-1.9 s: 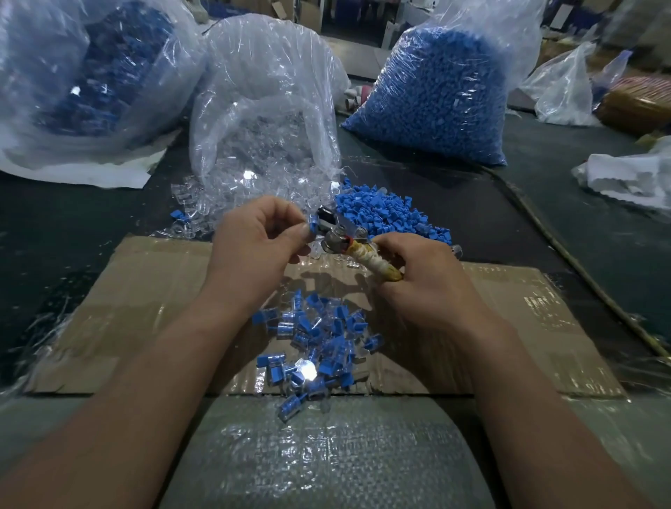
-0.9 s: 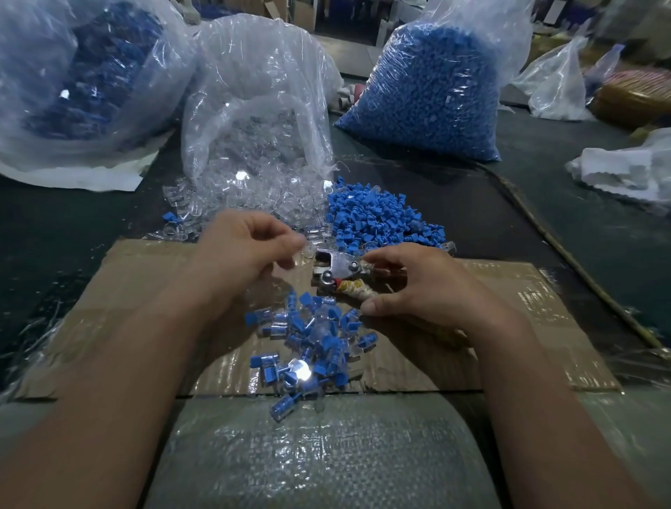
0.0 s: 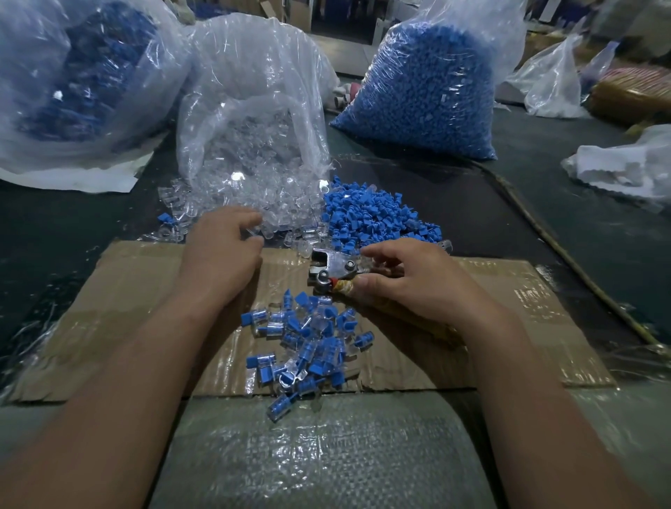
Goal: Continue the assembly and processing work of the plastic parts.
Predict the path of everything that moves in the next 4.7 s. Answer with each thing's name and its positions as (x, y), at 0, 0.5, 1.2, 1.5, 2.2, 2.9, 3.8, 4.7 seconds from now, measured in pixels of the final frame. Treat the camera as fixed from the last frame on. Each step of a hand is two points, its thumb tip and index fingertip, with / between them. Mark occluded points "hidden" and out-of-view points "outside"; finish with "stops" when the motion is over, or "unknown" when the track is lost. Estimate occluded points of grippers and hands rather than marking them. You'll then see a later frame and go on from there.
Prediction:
clear plastic shell: hidden (279, 233) (293, 236) (300, 243) (300, 239) (311, 246) (318, 244) (322, 244)
small blue plastic insert: hidden hidden hidden (392, 254) (395, 245) (322, 246) stops
left hand: (256, 228)/(255, 202) (269, 234)/(281, 215) (291, 240)/(289, 232) (297, 242)/(292, 244) (295, 242)/(295, 233) (311, 248)/(307, 240) (314, 251)/(317, 246) (316, 257)/(322, 250)
right hand: (349, 275)/(355, 241) (383, 238)/(379, 234) (398, 252)/(392, 242) (389, 249)/(388, 247) (389, 237)/(389, 238) (325, 247)/(324, 245) (315, 253)/(315, 213) (321, 249)/(322, 220)

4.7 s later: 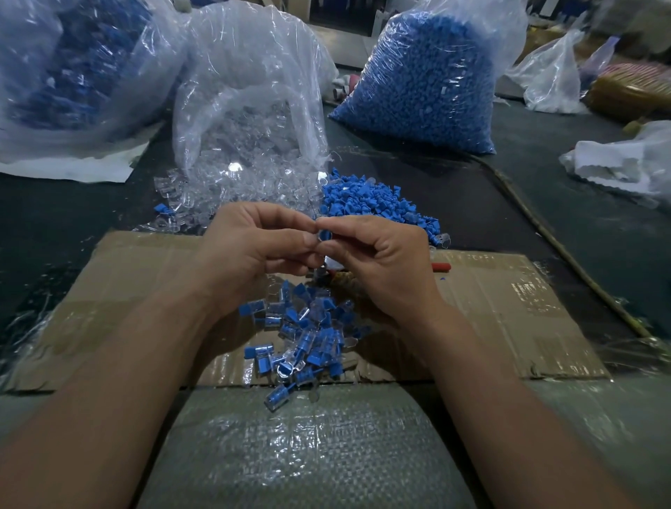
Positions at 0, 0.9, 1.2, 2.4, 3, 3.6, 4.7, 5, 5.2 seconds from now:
pliers with yellow taped handle: (365, 281) (365, 281) (365, 281) (366, 252) (356, 239) (355, 244) (359, 269) stops
clear plastic shell: (321, 235) (317, 243) (314, 240) (305, 228) (300, 219) (299, 220) (314, 271) hidden hidden
small blue plastic insert: (324, 235) (321, 244) (318, 240) (309, 227) (303, 218) (301, 220) (316, 276) hidden hidden
left hand: (315, 248)/(321, 240) (317, 252)/(313, 245) (316, 246)/(312, 241) (305, 235)/(301, 229) (297, 222)/(299, 220) (296, 225)/(300, 222) (312, 271)/(314, 269) (308, 249)/(301, 253) (278, 228)/(296, 203)
right hand: (320, 240)/(320, 211) (319, 249)/(316, 223) (319, 249)/(322, 213) (384, 271)/(378, 258) (360, 267)/(363, 244) (360, 271)/(360, 259) (343, 299)/(353, 254) (345, 300)/(352, 244) (344, 299)/(351, 241)

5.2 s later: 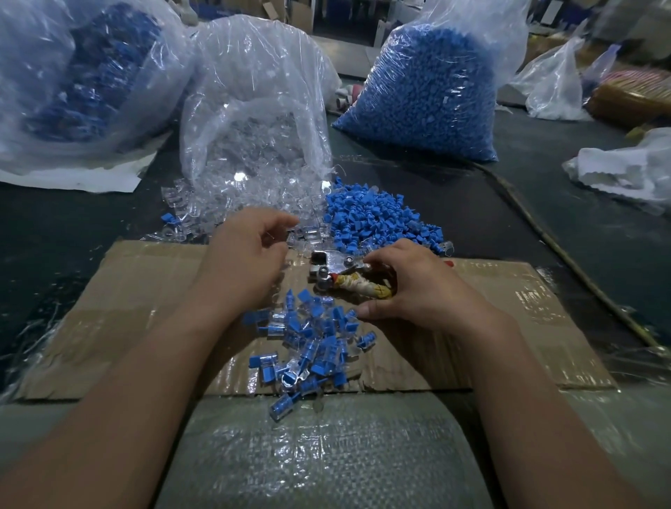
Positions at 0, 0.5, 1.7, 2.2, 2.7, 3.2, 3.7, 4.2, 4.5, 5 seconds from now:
clear plastic shell: hidden (300, 244) (307, 239) (314, 243) (323, 248) (324, 250) (331, 254) (334, 256) stops
small blue plastic insert: hidden hidden (407, 247) (360, 234) (328, 246) (328, 249) (334, 254) (336, 256) stops
left hand: (282, 237)/(301, 213) (295, 240)/(296, 225) (298, 240)/(303, 232) (311, 246)/(312, 240) (327, 256)/(326, 245) (323, 255)/(324, 247) (326, 259)/(328, 250) (326, 263)/(328, 254) stops
right hand: (347, 308)/(355, 250) (349, 310)/(356, 247) (403, 238)/(408, 242) (355, 234)/(352, 233) (328, 244)/(324, 237) (319, 251)/(320, 235) (324, 262)/(324, 231) (327, 265)/(327, 233) (327, 263)/(328, 237) (327, 266)/(330, 239)

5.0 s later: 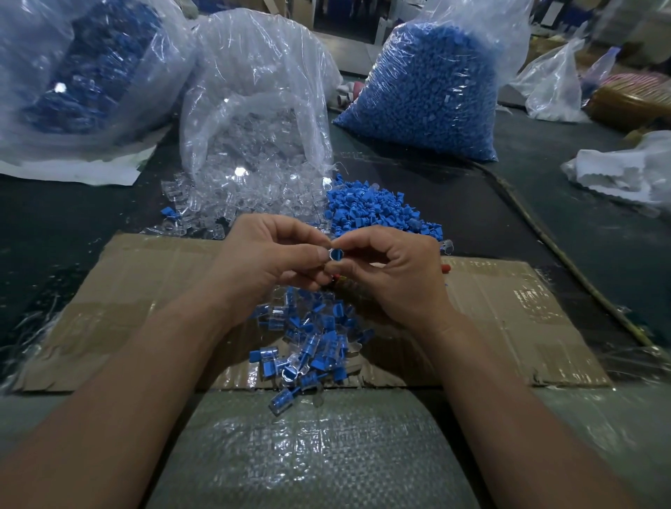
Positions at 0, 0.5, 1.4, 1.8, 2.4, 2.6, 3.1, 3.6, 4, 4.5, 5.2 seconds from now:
pliers with yellow taped handle: hidden hidden hidden hidden (366, 283) (364, 274) (373, 221) (355, 239) (356, 244) (352, 244) (364, 279)
clear plastic shell: (334, 255) (330, 252) (331, 255) (329, 252) (311, 233) (309, 232) (302, 225) (300, 220) (301, 221) (297, 220) (329, 273)
small blue plastic insert: (337, 255) (333, 252) (333, 255) (332, 252) (314, 231) (312, 229) (305, 223) (302, 217) (303, 220) (299, 218) (334, 278)
left hand: (326, 260)/(328, 251) (327, 256)/(326, 251) (319, 256)/(324, 253) (326, 258)/(324, 250) (307, 237)/(308, 232) (304, 238)/(307, 231) (297, 228)/(299, 222) (295, 221)/(300, 217) (297, 223)/(301, 219) (292, 220)/(296, 215) (328, 280)/(330, 268)
right hand: (326, 261)/(330, 235) (325, 265)/(329, 223) (329, 260)/(328, 234) (327, 262)/(328, 233) (365, 319)/(369, 254) (366, 298)/(370, 268) (383, 261)/(382, 235) (357, 272)/(363, 245) (359, 275)/(355, 250) (357, 275)/(352, 254) (348, 310)/(355, 253)

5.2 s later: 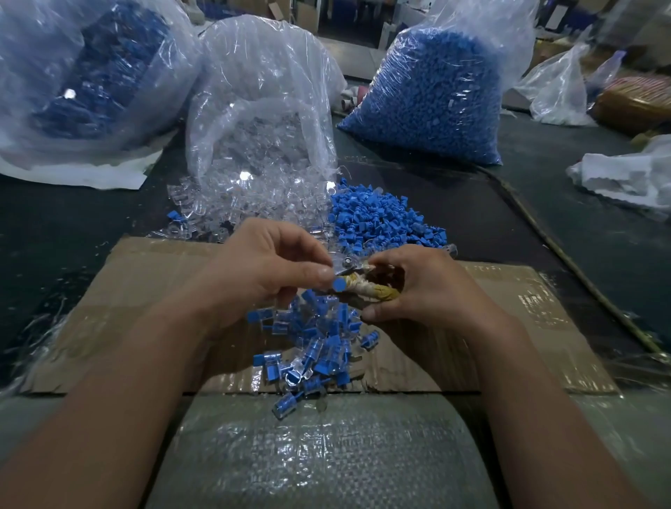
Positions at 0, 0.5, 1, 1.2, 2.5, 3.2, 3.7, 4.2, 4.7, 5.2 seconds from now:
clear plastic shell: hidden hidden hidden hidden (290, 230) (309, 236) (312, 238) (319, 241) (322, 246) (329, 251)
small blue plastic insert: hidden hidden hidden hidden hidden (406, 253) (403, 254) (380, 229) (356, 242) (333, 253)
left hand: (334, 285)/(336, 273) (289, 234)/(294, 236) (310, 247)/(306, 233) (304, 242)/(303, 237) (285, 232)/(293, 211) (301, 239)/(308, 228) (304, 240)/(311, 232) (312, 244)/(316, 241) (316, 247)/(317, 244) (326, 255)/(325, 250)
right hand: (354, 315)/(360, 257) (358, 310)/(363, 253) (355, 293)/(364, 259) (355, 292)/(364, 259) (357, 290)/(364, 260) (407, 246)/(400, 234) (399, 245)/(400, 251) (375, 227)/(377, 227) (350, 251)/(350, 229) (329, 261)/(327, 237)

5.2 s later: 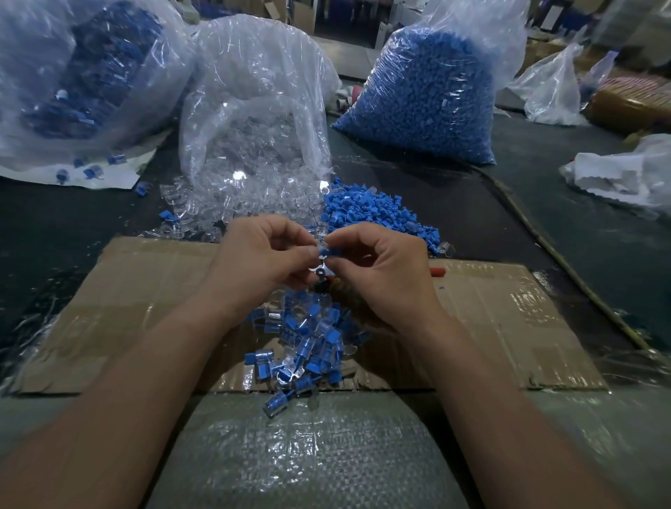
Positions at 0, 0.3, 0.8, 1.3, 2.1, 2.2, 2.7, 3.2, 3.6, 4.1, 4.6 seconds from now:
clear plastic shell: (321, 250) (321, 251) (319, 259) (327, 254) (326, 264) (328, 264) (329, 260) (328, 260) (327, 262) (310, 239) (306, 237)
small blue plastic insert: (325, 252) (324, 251) (323, 259) (329, 254) (328, 264) (330, 264) (331, 260) (330, 260) (329, 262) (313, 238) (310, 235)
left hand: (318, 253)/(317, 249) (319, 255)/(318, 250) (319, 263)/(323, 255) (323, 258)/(324, 254) (319, 267)/(321, 262) (323, 267)/(322, 261) (324, 264)/(326, 256) (323, 266)/(325, 259) (326, 270)/(324, 263) (311, 243)/(307, 238) (306, 242)/(304, 237)
right hand: (321, 260)/(318, 235) (319, 262)/(319, 234) (320, 269)/(315, 248) (319, 265)/(319, 235) (322, 270)/(319, 246) (322, 271)/(320, 248) (323, 267)/(325, 247) (323, 268)/(325, 241) (320, 270)/(321, 248) (369, 273)/(376, 252) (368, 305)/(363, 273)

